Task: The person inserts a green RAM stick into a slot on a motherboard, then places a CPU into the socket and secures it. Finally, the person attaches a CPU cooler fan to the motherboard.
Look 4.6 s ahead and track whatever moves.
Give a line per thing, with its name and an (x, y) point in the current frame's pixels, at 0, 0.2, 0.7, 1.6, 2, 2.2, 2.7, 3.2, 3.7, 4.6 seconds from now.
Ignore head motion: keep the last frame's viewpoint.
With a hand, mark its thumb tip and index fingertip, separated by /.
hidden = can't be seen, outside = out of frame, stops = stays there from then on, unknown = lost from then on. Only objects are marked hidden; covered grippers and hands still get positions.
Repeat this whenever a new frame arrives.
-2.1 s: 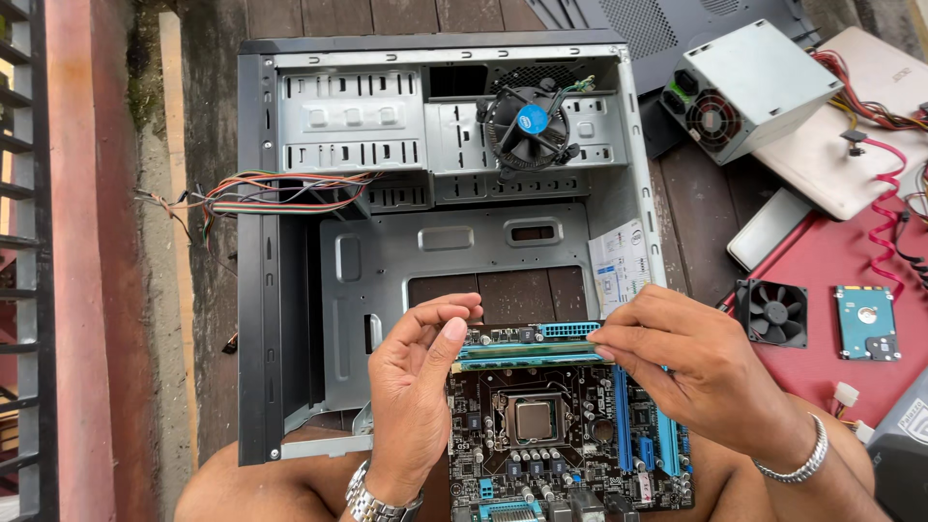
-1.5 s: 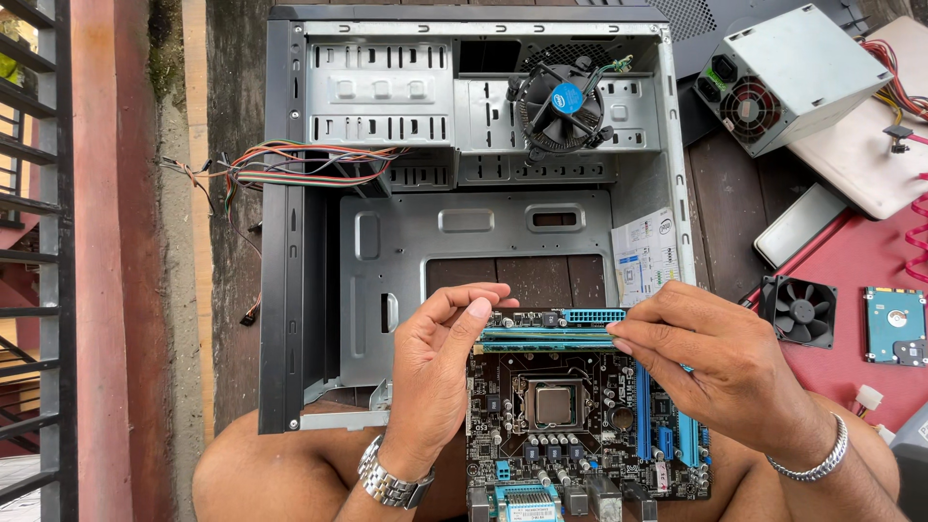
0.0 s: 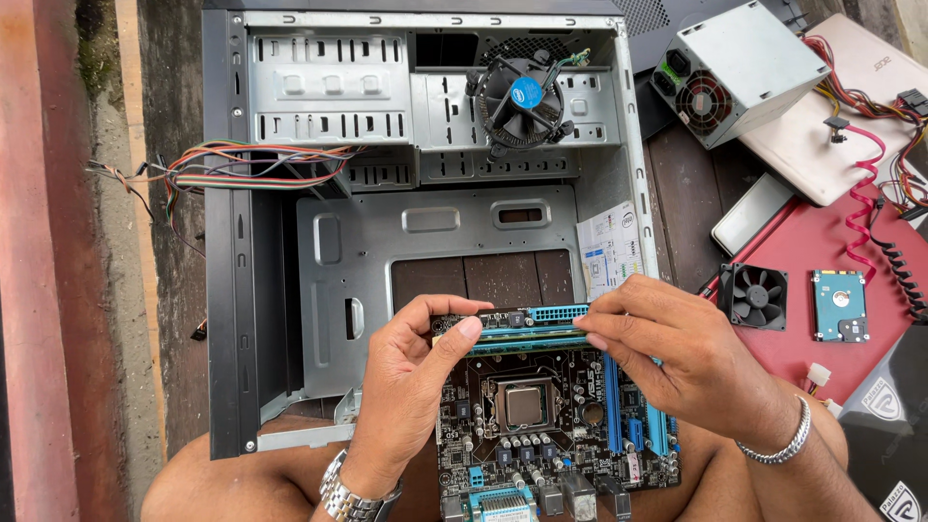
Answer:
left hand: (475, 323)/(486, 310) (475, 321)/(486, 311) (475, 323)/(484, 309) (499, 340)/(486, 315) (496, 339)/(486, 316) (490, 333)/(482, 305) (447, 340)/(462, 309) (447, 349)/(456, 307) (446, 339)/(453, 301) (469, 369)/(465, 314)
right hand: (596, 339)/(579, 328) (603, 332)/(581, 321) (590, 332)/(582, 320) (575, 337)/(563, 311) (572, 338)/(568, 311) (574, 338)/(566, 308) (591, 339)/(574, 300) (620, 354)/(582, 300) (622, 309)/(609, 276) (576, 360)/(564, 295)

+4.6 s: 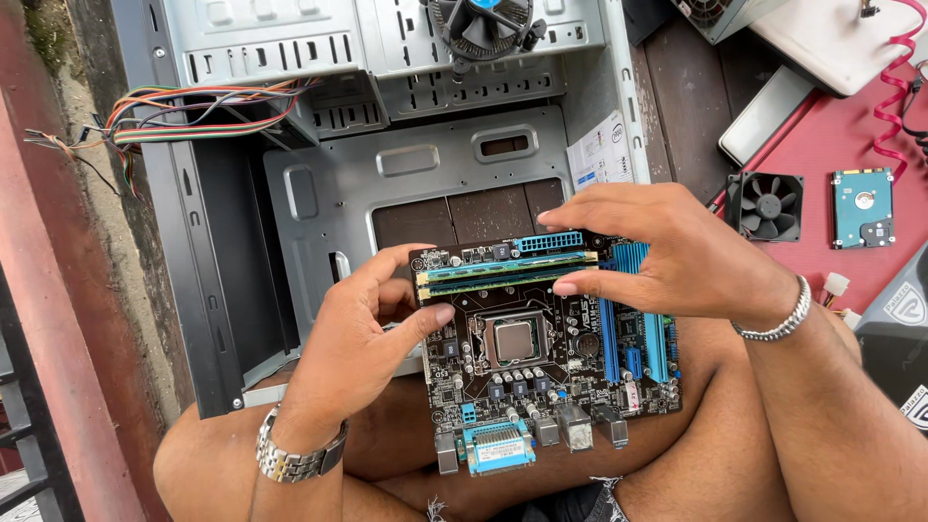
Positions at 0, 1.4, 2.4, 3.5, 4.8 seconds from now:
black and blue motherboard: (545, 348) (521, 315) (523, 351) (502, 359) (563, 316)
green RAM stick: (508, 271) (615, 259) (611, 391) (583, 406) (649, 352)
square CPU chip: (515, 341) (527, 263) (560, 331) (551, 330) (610, 287)
left hand: (449, 312)/(442, 256) (467, 300)/(447, 233) (535, 297)/(534, 243) (529, 332)/(491, 217) (580, 306)/(543, 193)
right hand: (559, 293)/(542, 223) (614, 329)/(632, 268) (649, 447)/(646, 425) (561, 371)/(569, 356) (618, 328)/(658, 204)

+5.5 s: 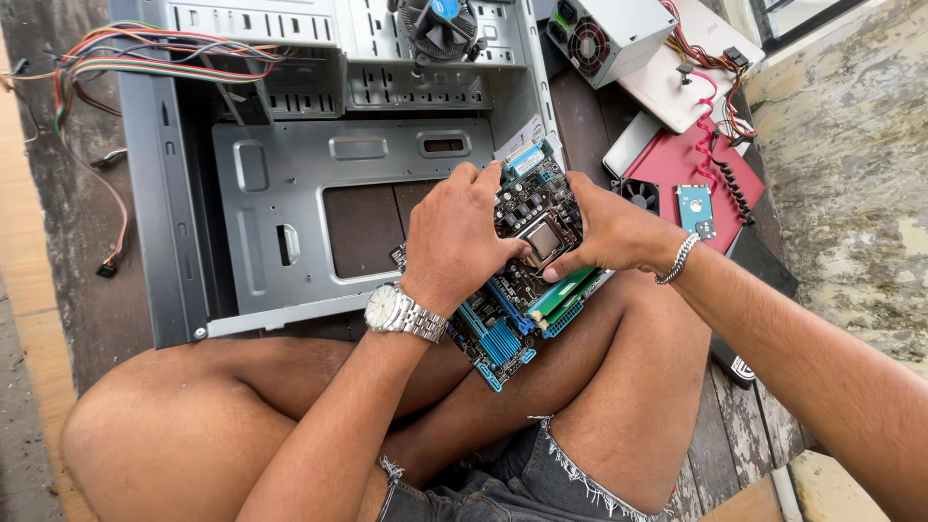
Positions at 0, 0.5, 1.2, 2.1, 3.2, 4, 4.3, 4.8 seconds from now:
green RAM stick: (570, 289) (570, 289) (567, 291) (580, 281) (557, 304) stops
left hand: (528, 253)/(494, 167) (530, 245)/(498, 163) (529, 251)/(498, 165) (519, 237)/(496, 164) (511, 221)/(495, 164) stops
right hand: (529, 283)/(557, 176) (528, 280)/(552, 182) (537, 282)/(559, 197) (590, 224)/(595, 174) (542, 256)/(557, 236) (546, 241)/(550, 233) (546, 244)/(551, 232) (554, 235)/(535, 217)

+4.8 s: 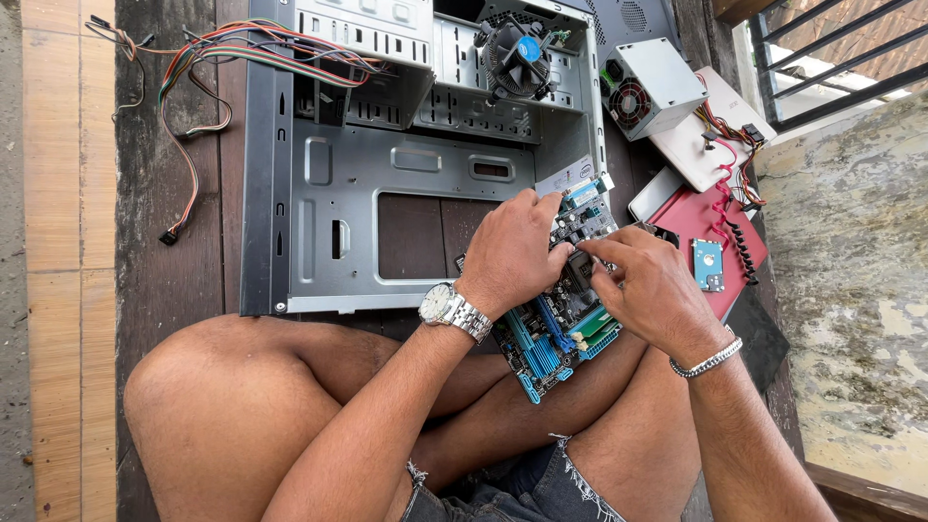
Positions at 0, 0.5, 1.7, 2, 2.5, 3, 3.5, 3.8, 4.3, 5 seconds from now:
square CPU chip: (596, 261) (614, 264) (629, 232) (608, 255) (609, 259) (599, 264) (611, 254) stops
left hand: (565, 243)/(556, 197) (562, 247)/(554, 198) (587, 289)/(566, 209) (583, 297)/(574, 234) (604, 289)/(580, 235) (597, 282)/(575, 236) (615, 279)/(597, 236) (615, 287)/(606, 246) (618, 298)/(591, 246) (612, 288)/(591, 230)
right hand: (599, 267)/(583, 248) (633, 266)/(618, 254) (638, 231)/(637, 211) (638, 248)/(633, 224) (625, 264)/(622, 232) (616, 276)/(606, 243) (625, 263)/(610, 222) (633, 265)/(616, 222) (645, 264)/(620, 222) (639, 256)/(600, 231)

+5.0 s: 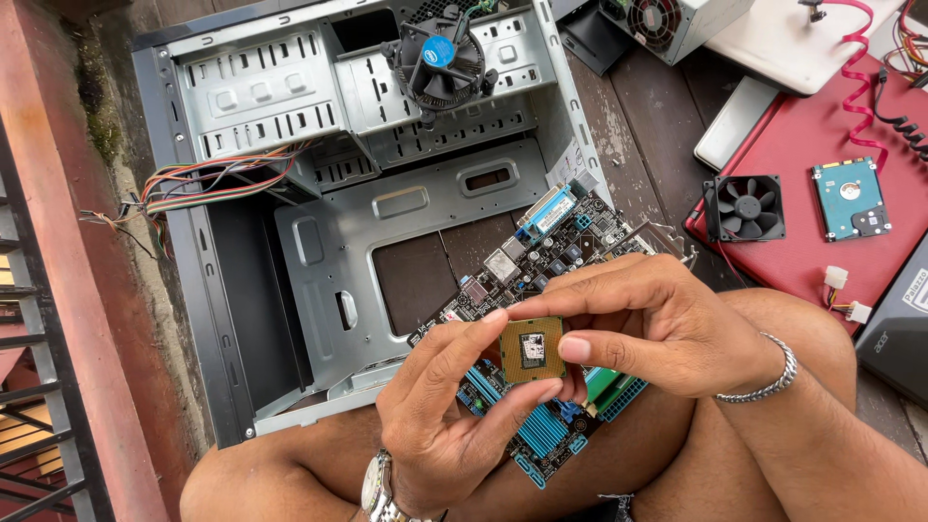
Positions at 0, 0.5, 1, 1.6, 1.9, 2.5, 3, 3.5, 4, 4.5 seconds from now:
left hand: (555, 381)/(493, 319) (544, 384)/(488, 333) (558, 397)/(483, 362) (561, 397)/(486, 374) (556, 390)/(483, 367) (560, 395)/(486, 372) (561, 395)/(491, 371) (566, 400)/(492, 377) (568, 400)/(494, 376) (564, 398)/(496, 361)
right hand: (558, 350)/(508, 315) (563, 378)/(521, 302) (560, 363)/(512, 304) (560, 354)/(515, 308) (561, 349)/(514, 305) (563, 359)/(516, 311) (569, 366)/(519, 315) (577, 373)/(525, 321) (578, 378)/(524, 320) (578, 388)/(524, 320)

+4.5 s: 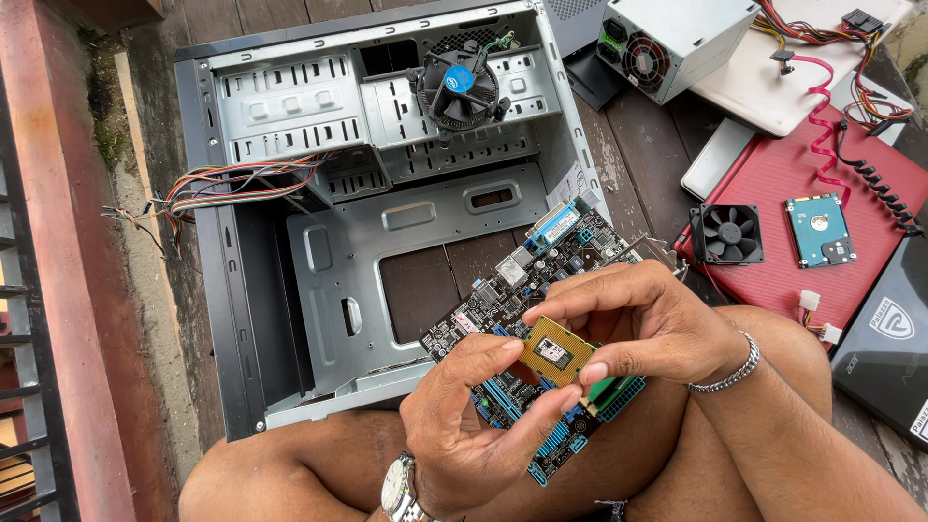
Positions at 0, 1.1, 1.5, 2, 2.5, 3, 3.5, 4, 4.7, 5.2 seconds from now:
square CPU chip: (555, 354) (541, 335) (544, 337) (545, 337) (541, 333) (542, 330) (537, 320) (530, 315) (531, 328) (535, 324)
left hand: (572, 389)/(511, 351) (540, 364)/(521, 340) (547, 364)/(531, 345) (549, 364)/(534, 344) (542, 362)/(519, 332) (544, 361)/(520, 331) (544, 354)/(502, 310) (538, 351)/(499, 304) (548, 363)/(509, 323) (547, 351)/(527, 309)
right hand: (586, 377)/(535, 318) (565, 328)/(537, 325) (562, 324)/(543, 328) (556, 323)/(537, 331) (563, 324)/(536, 326) (559, 318)/(537, 327) (569, 310)/(534, 310) (552, 343)/(521, 275) (551, 348)/(505, 288) (550, 344)/(499, 321)

